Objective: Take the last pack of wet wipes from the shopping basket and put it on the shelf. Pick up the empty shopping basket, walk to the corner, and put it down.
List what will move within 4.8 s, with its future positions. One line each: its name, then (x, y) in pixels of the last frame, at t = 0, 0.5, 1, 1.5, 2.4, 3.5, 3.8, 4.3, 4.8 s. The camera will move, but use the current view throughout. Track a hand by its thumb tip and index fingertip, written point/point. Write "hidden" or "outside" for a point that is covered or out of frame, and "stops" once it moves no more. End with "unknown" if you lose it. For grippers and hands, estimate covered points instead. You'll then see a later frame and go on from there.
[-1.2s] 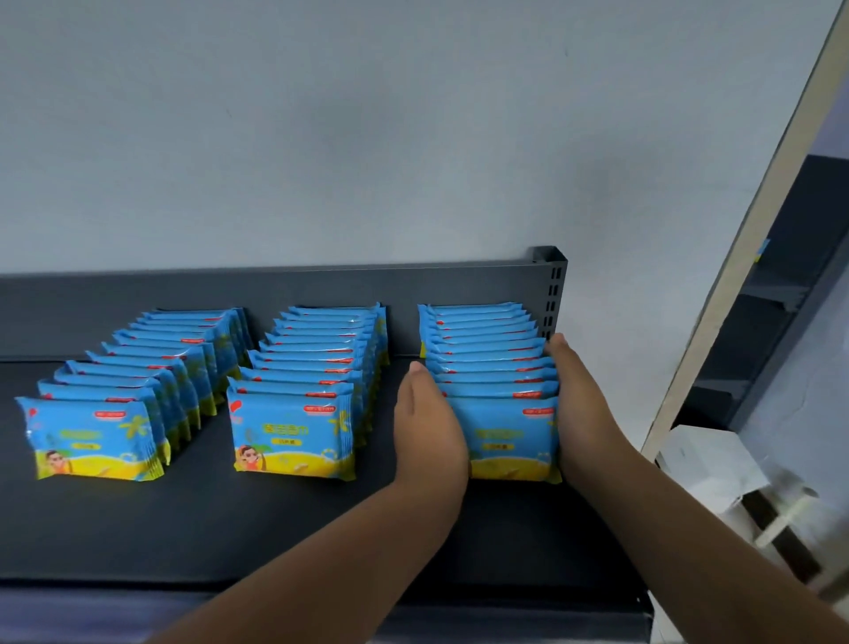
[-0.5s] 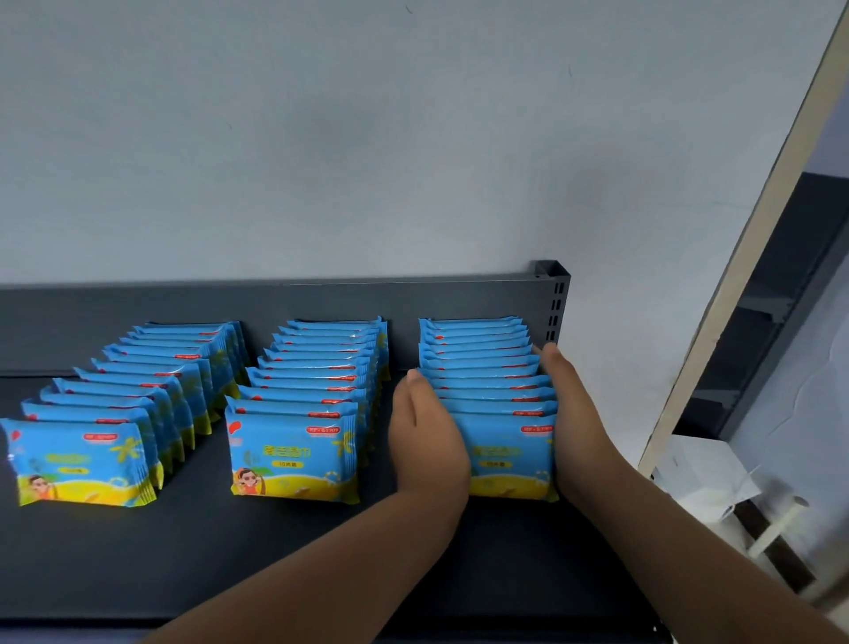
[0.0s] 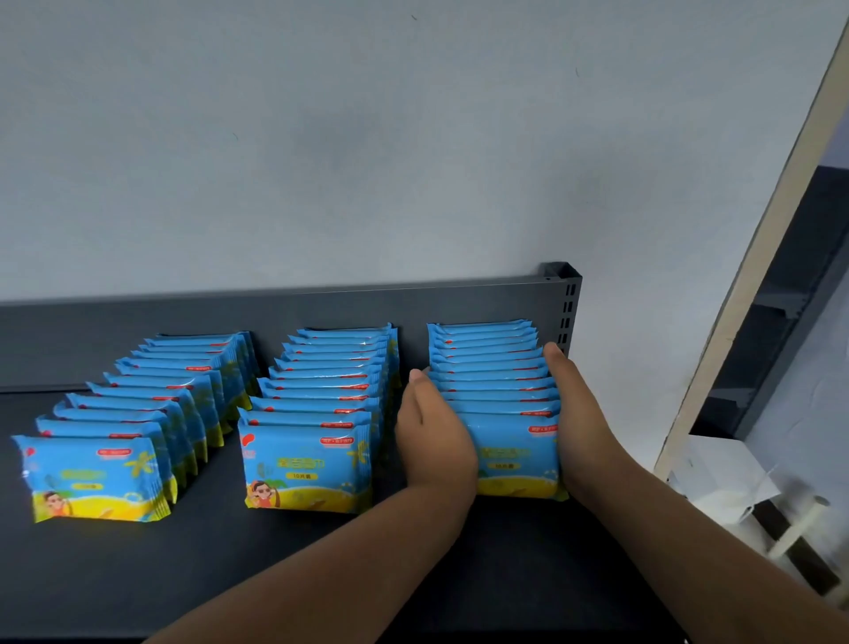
left hand: (413, 372)/(451, 365) (414, 373)/(447, 361) (422, 371)/(451, 363) (452, 347)/(436, 322) (454, 385)/(419, 345) outside outside unknown
right hand: (552, 354)/(521, 370) (564, 354)/(518, 373) (573, 355)/(523, 369) (551, 350)/(524, 350) (488, 379)/(501, 317) outside outside outside outside

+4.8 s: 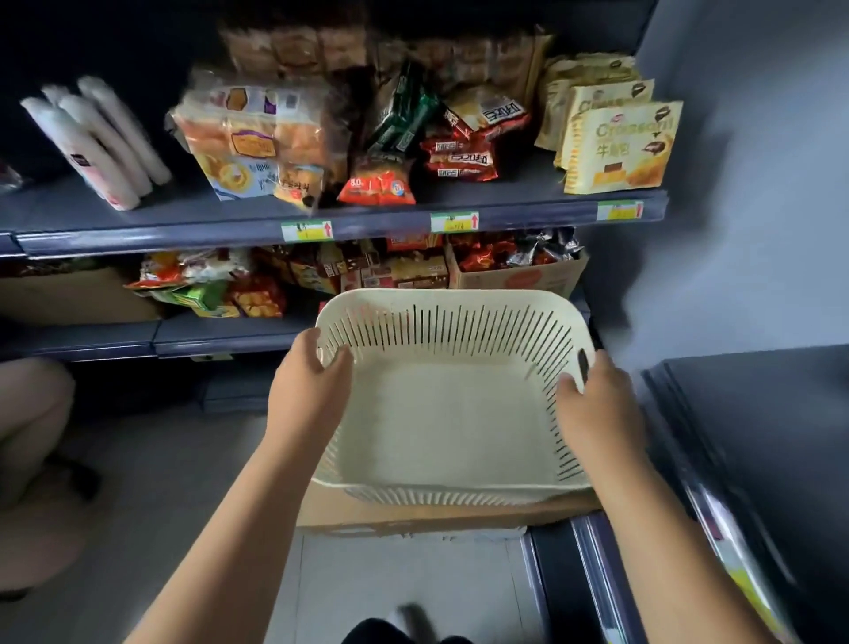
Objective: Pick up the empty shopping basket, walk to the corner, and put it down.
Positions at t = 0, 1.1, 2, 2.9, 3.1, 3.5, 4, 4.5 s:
white slotted plastic basket: (454, 396) outside hidden hidden hidden hidden hidden hidden
right hand: (568, 371)/(587, 365) outside/(38, 152) unknown

